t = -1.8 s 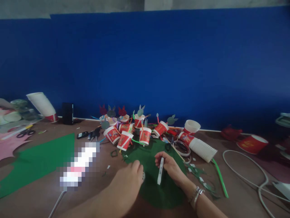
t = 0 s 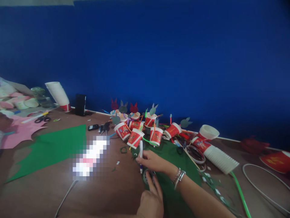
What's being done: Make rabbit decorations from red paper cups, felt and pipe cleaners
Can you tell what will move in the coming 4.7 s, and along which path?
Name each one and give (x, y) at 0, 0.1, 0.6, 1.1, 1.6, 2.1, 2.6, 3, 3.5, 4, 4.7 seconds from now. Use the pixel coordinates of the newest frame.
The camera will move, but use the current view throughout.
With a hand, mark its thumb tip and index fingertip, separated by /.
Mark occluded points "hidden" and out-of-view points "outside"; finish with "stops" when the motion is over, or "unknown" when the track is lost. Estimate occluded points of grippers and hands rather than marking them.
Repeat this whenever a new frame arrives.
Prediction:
white marker pen: (141, 156) (141, 156) (140, 158) (141, 156) (148, 154) (159, 157) (168, 172) (172, 184) (173, 203) outside (135, 195)
left hand: (152, 192)/(154, 178) (153, 192)/(154, 178) (153, 191)/(154, 178) (153, 192)/(155, 178) (151, 192)/(154, 177) (148, 189)/(151, 176) (151, 181)/(153, 178) (148, 182)/(148, 184) (148, 181)/(149, 182) (151, 179)/(151, 182) (151, 178)/(152, 182)
right hand: (137, 160)/(139, 164) (137, 161)/(140, 165) (137, 162)/(140, 166) (138, 161)/(142, 165) (143, 159)/(145, 163) (152, 160)/(152, 164) (160, 170)/(159, 174) (163, 179)/(161, 182) (163, 194)/(162, 196) (144, 215)/(137, 202) (140, 197)/(134, 189)

